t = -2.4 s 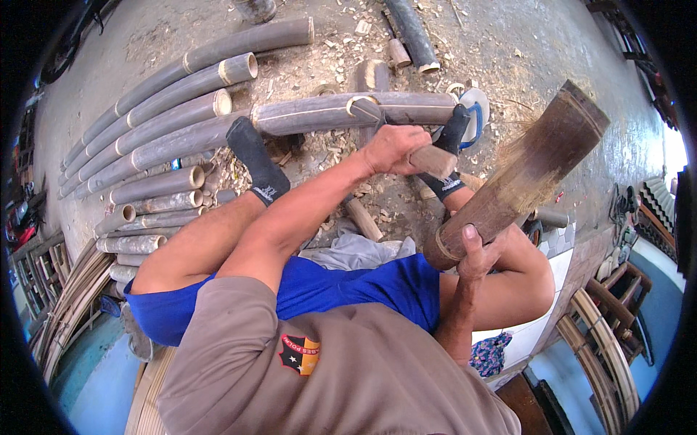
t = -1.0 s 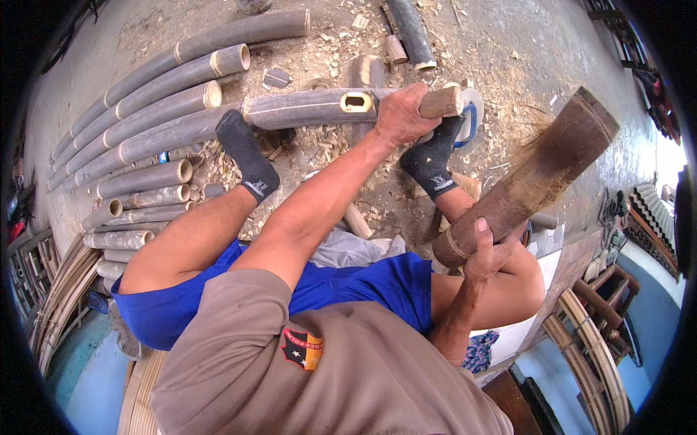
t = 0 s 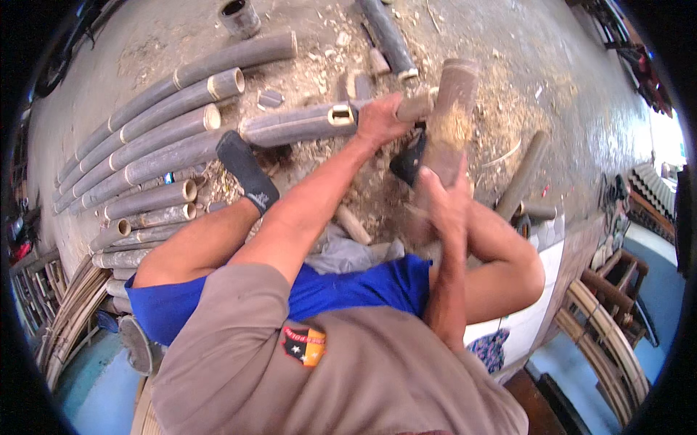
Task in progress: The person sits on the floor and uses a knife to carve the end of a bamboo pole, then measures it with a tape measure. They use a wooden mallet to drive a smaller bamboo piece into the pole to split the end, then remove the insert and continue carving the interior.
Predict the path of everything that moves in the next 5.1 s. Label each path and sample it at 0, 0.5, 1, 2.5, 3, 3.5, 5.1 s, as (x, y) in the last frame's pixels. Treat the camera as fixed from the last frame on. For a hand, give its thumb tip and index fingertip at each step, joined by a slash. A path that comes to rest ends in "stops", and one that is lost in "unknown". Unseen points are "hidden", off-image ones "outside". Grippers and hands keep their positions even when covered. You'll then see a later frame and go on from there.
hooked knife with wooden handle: (400, 111) (398, 113) (385, 115) (286, 111) (288, 109) (284, 107) (302, 135)
frayed bamboo mallet: (444, 147) (525, 165) (429, 146) (266, 157) (263, 143) (254, 142) (247, 162)
left hand: (413, 122)/(402, 108) (408, 123)/(401, 108) (393, 121)/(388, 107) (297, 106)/(294, 104) (296, 111)/(294, 110) (299, 104)/(300, 104) (308, 115)/(298, 112)
right hand: (432, 165)/(464, 152) (488, 167)/(501, 165) (422, 168)/(446, 148) (285, 192)/(271, 148) (275, 177)/(263, 133) (269, 180)/(269, 127) (260, 190)/(241, 168)

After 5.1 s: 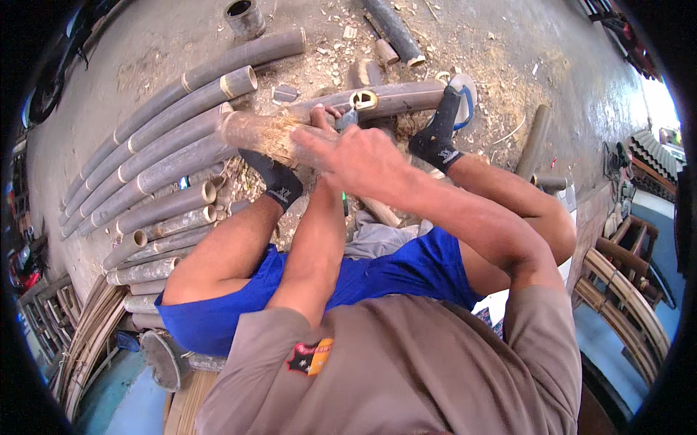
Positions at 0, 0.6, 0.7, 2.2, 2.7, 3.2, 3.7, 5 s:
hooked knife with wooden handle: (327, 124) (318, 131) (341, 129) (429, 98) (423, 102) (415, 107) (437, 126) (407, 102)
frayed bamboo mallet: (289, 141) (236, 190) (297, 148) (493, 126) (512, 126) (455, 137) (511, 131) (460, 134)
left hand: (332, 104)/(321, 101) (327, 123)/(335, 123) (329, 124)/(337, 123) (442, 109)/(430, 91) (439, 116)/(425, 98) (426, 120)/(416, 104) (445, 134)/(445, 114) (423, 106)/(415, 93)
right hand: (304, 168)/(283, 148) (307, 212)/(277, 175) (335, 192)/(310, 155) (470, 151)/(506, 135) (499, 144)/(522, 136) (447, 159)/(469, 141) (478, 164)/(508, 152) (446, 154)/(477, 141)

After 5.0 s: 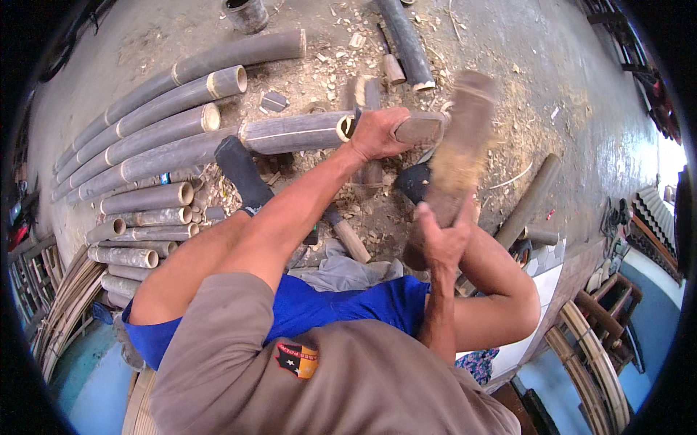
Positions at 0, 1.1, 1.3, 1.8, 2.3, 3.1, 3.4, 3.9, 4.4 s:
hooked knife with wooden handle: (400, 129) (295, 80) (298, 80) (292, 134) (324, 147) (404, 72) (369, 71) (382, 81) (370, 41)
frayed bamboo mallet: (454, 170) (501, 145) (500, 138) (341, 50) (298, 121) (489, 138) (495, 148) stops
short bamboo cup: (245, 13) (245, 13) (245, 13) (245, 13) (245, 13) (245, 13) (245, 13) (247, 8) (287, 2)
left hand: (417, 137)/(411, 120) (303, 89)/(293, 71) (320, 80)/(304, 63) (306, 122)/(308, 127) (311, 130)/(314, 133) (422, 84)/(400, 52) (376, 94)/(374, 46) (255, 13)/(238, 10) (292, 9)/(275, 2)
right hand: (429, 200)/(470, 187) (490, 158)/(519, 149) (486, 159)/(513, 151) (370, 132)/(386, 50) (339, 143)/(289, 106) (452, 121)/(462, 129) (391, 50)/(362, 50) (378, 64)/(376, 70) (362, 26)/(362, 31)

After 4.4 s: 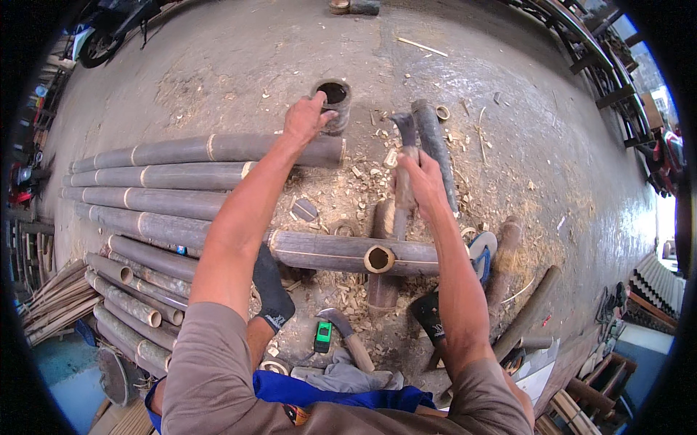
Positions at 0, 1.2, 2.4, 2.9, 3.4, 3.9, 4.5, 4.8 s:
hooked knife with wooden handle: (406, 174) (405, 293) (401, 262) (369, 289) (364, 290) (356, 294) (397, 285) (400, 254)
short bamboo cup: (332, 105) (373, 153) stops
left hand: (335, 115)/(320, 102) (357, 277)/(363, 235) (392, 267)/(370, 239) (373, 271)/(364, 244) (365, 271)/(365, 239) (359, 259)/(362, 238) (383, 270)/(366, 244) (386, 262)/(370, 238)
right hand: (402, 157)/(401, 161) (392, 291)/(398, 284) (402, 273)/(403, 258) (356, 292)/(360, 285) (352, 291)/(360, 284) (355, 268)/(347, 272) (389, 295)/(394, 288) (401, 272)/(408, 265)

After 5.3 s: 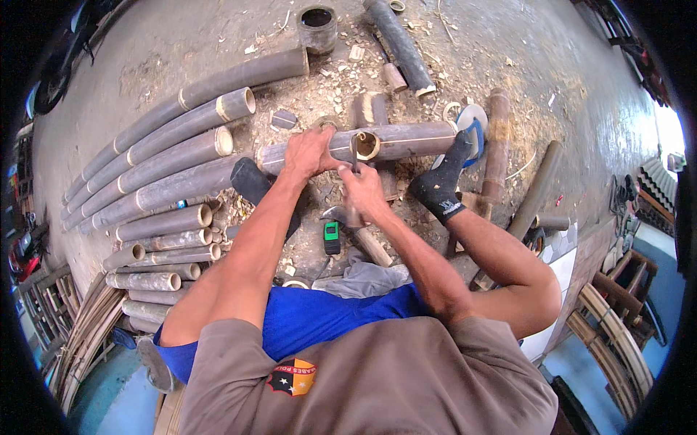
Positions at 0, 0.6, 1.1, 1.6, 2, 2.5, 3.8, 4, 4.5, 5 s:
hooked knife with wooden handle: (355, 174) (391, 154) (360, 93) (382, 113) (395, 94) (319, 126) (415, 127) (376, 105) (334, 127) (377, 107)
left hand: (342, 164)/(332, 132) (408, 114)/(399, 101) (338, 69)/(367, 85) (375, 80)/(390, 115) (404, 83)/(393, 115) (329, 129)/(333, 122) (413, 116)/(409, 139) (375, 83)/(374, 108) (314, 120)/(329, 115) (361, 82)/(382, 110)
right hand: (342, 167)/(345, 173) (378, 167)/(385, 148) (328, 52)/(327, 50) (367, 65)/(370, 70) (409, 68)/(414, 69) (295, 128)/(295, 111) (424, 100)/(429, 102) (377, 60)/(378, 64) (286, 116)/(288, 115) (344, 69)/(350, 76)

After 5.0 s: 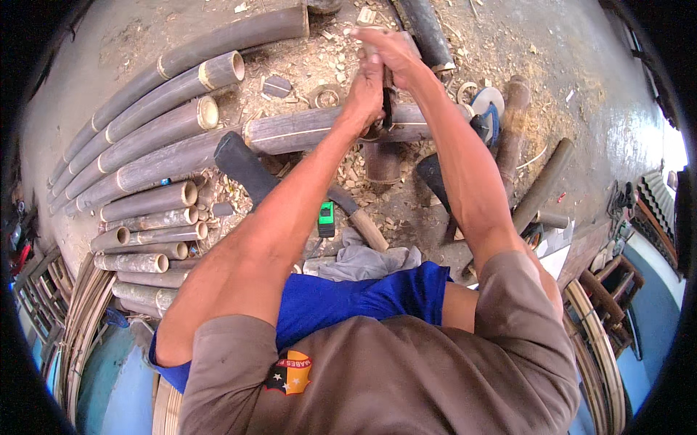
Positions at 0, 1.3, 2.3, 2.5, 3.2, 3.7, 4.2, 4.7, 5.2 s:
hooked knife with wooden handle: (387, 82) (344, 95) (393, 94) (427, 124) (308, 137) (407, 77) (418, 161) (356, 175) (398, 160)
left hand: (371, 52)/(391, 84) (354, 102)/(356, 102) (385, 62)/(396, 96) (429, 116)/(411, 132) (311, 128)/(332, 113) (404, 75)/(402, 101) (407, 96)/(381, 70) (366, 145)/(358, 100) (385, 132)/(350, 103)
right hand: (352, 35)/(358, 43) (315, 85)/(321, 68) (382, 34)/(386, 37) (449, 90)/(441, 95) (262, 130)/(270, 125) (416, 45)/(423, 52) (406, 165)/(409, 163) (348, 169)/(356, 161) (383, 157)/(384, 156)

